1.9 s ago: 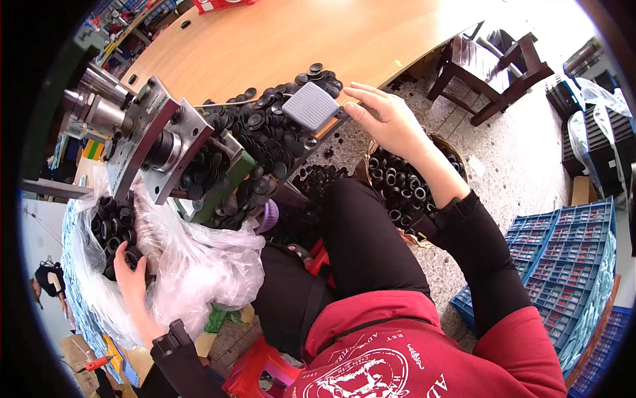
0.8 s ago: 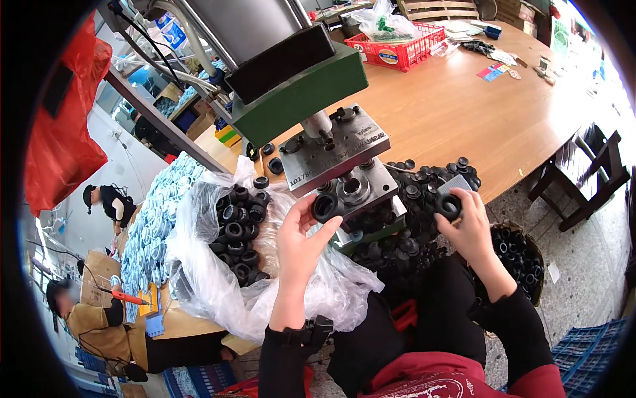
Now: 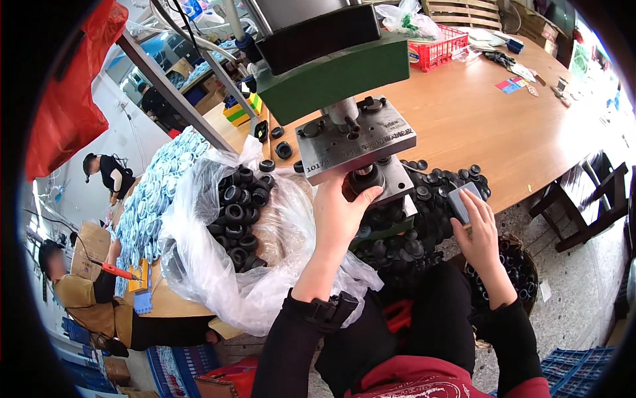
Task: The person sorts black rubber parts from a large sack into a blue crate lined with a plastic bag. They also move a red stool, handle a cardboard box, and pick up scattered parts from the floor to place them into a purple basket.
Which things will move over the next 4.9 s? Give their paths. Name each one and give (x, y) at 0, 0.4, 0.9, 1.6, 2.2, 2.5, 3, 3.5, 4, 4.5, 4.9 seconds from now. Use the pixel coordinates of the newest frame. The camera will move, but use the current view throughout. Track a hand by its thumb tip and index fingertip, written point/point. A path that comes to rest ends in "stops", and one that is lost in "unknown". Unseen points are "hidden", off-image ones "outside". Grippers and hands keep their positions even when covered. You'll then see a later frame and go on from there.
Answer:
black rubber ring: (365, 179) (366, 178) (369, 179) (369, 180) (369, 180) (489, 226) hidden hidden hidden hidden hidden
black rubber cap: hidden hidden hidden hidden hidden (266, 234) (363, 246) (273, 244) (261, 241) (270, 243) (270, 243)
left hand: (380, 190)/(359, 173) (384, 187)/(361, 173) (379, 189)/(357, 169) (272, 252)/(264, 243) (243, 220)/(230, 206) (273, 249)/(258, 218) (352, 264)/(346, 225) (272, 249)/(257, 227) (268, 250)/(260, 227) (355, 292)/(354, 286) (421, 304)/(426, 292)
right hand: (459, 221)/(466, 192) (458, 212)/(466, 190) (455, 212)/(464, 190) (420, 213)/(431, 185) (366, 189)/(383, 163) (484, 238)/(500, 219) (486, 307)/(495, 302) (469, 366)/(469, 365) (483, 343)/(486, 337) (500, 298)/(500, 289) (487, 212)/(493, 196)

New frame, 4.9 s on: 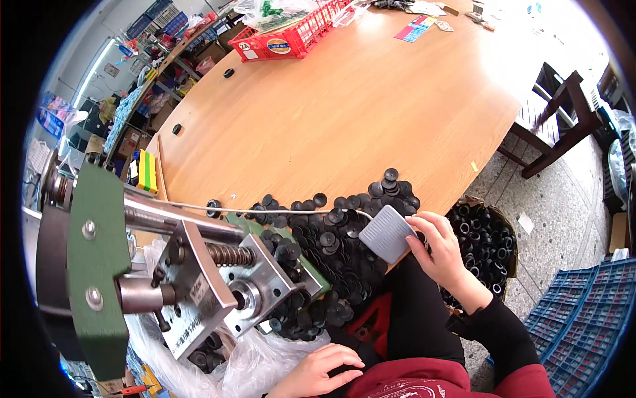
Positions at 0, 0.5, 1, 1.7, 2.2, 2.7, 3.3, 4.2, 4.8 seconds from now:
red plastic stool: (374, 323) (374, 323) (374, 323) (374, 323) (374, 323) (374, 323) (374, 323) (459, 381) (406, 397)
left hand: (357, 376)/(359, 363) (389, 320)/(386, 281) (373, 294)/(370, 258) (345, 378)/(341, 374) (344, 359)/(337, 348) (372, 274)/(331, 227) (346, 296)/(358, 280) (343, 324)/(354, 308) (444, 315)/(442, 309)
right hand: (412, 238)/(414, 218) (425, 244)/(401, 209) (406, 222)/(389, 184) outside/(460, 397) outside (504, 395)/(504, 390) (519, 378)/(519, 372) outside (453, 385)/(464, 382)

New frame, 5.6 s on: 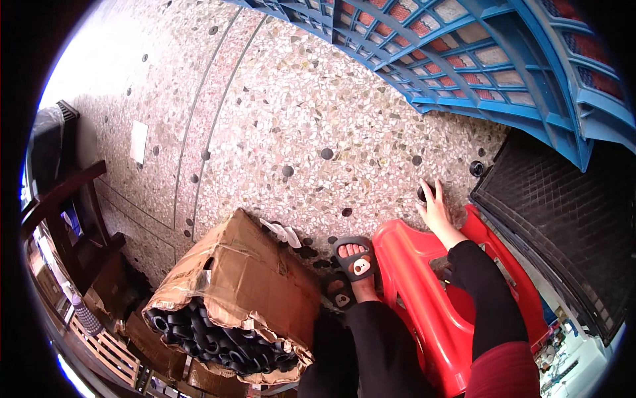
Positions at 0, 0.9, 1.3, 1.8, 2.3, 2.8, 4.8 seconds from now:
black rubber ring: (425, 193) (451, 178) (301, 329) hidden hidden hidden hidden
black rubber ring: (477, 168) (467, 173) (312, 281) hidden hidden hidden hidden
left hand: outside outside outside outside outside (124, 377)/(130, 378) unknown
right hand: (419, 205)/(423, 179) (444, 185)/(453, 173) (328, 327)/(315, 293) outside/(235, 373) outside/(254, 389) unknown

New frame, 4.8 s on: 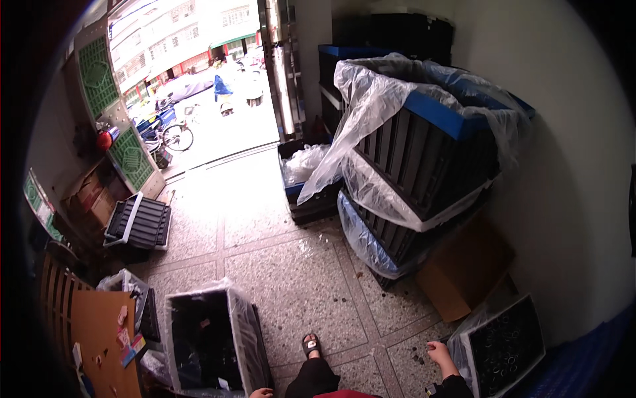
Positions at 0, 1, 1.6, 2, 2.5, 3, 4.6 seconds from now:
left hand: (267, 397)/(270, 395) (246, 274)/(248, 275) (248, 211)/(248, 213) (238, 238)/(239, 242) (256, 251)/(258, 255) (242, 255)/(244, 258) (278, 159)/(281, 162)
right hand: (424, 351)/(424, 344) (330, 202)/(328, 201) (316, 164)/(323, 156) (303, 154)/(304, 152) (313, 168)/(311, 169) (304, 151)/(303, 150) (322, 130)/(325, 129)

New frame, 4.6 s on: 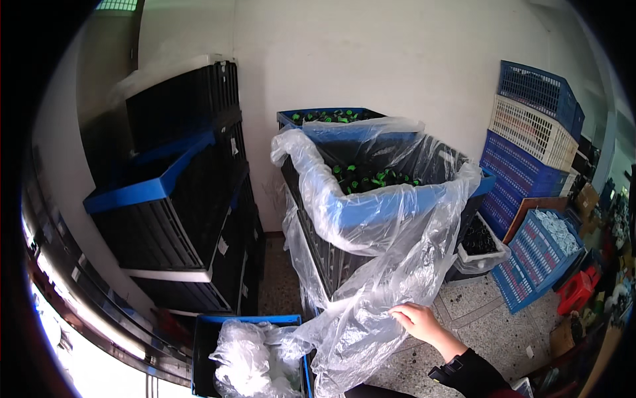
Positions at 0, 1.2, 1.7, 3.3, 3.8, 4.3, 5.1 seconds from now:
black crate with blue rim: (164, 214) (146, 193) (148, 189) (139, 214) (130, 224) (160, 258) (329, 390)
left hand: outside (139, 174)/(130, 202) (143, 191)/(123, 206) (115, 299)/(106, 288) (81, 288)/(90, 287) (105, 315)/(112, 308) (270, 394)/(262, 364)
right hand: (397, 315)/(393, 311) (360, 238)/(363, 218) (282, 262)/(280, 258) (254, 149)/(262, 154) (236, 180)/(229, 192) (245, 251)/(243, 247) (383, 396)/(343, 391)

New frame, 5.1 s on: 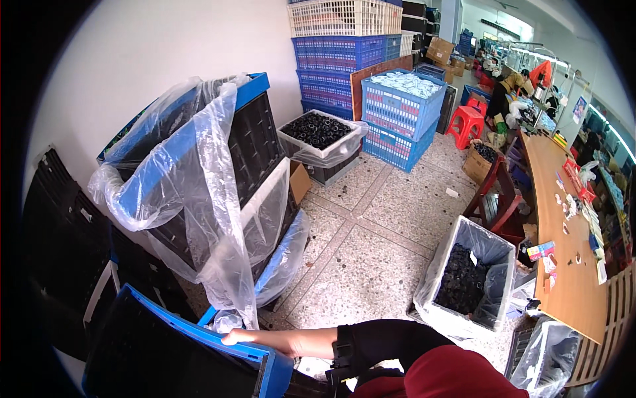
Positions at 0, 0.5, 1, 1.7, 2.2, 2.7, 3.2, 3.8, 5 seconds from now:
black crate with blue rim: (184, 353) (265, 397) (351, 388) (413, 250) (386, 185) (385, 158) (380, 158) (371, 161) (360, 174)
left hand: (181, 384)/(175, 364) outside outside (376, 281)/(335, 241) (339, 172)/(329, 163) (352, 142)/(347, 141) (348, 139)/(348, 139) (339, 148)/(341, 147) (343, 256)/(336, 258)
right hand: (226, 338)/(223, 348) (356, 375)/(337, 378) (469, 349)/(445, 352) (507, 252)/(492, 257) (471, 197)/(460, 199) (451, 175)/(444, 177) (436, 186)/(431, 188) (412, 185)/(413, 192) (406, 186)/(407, 188)

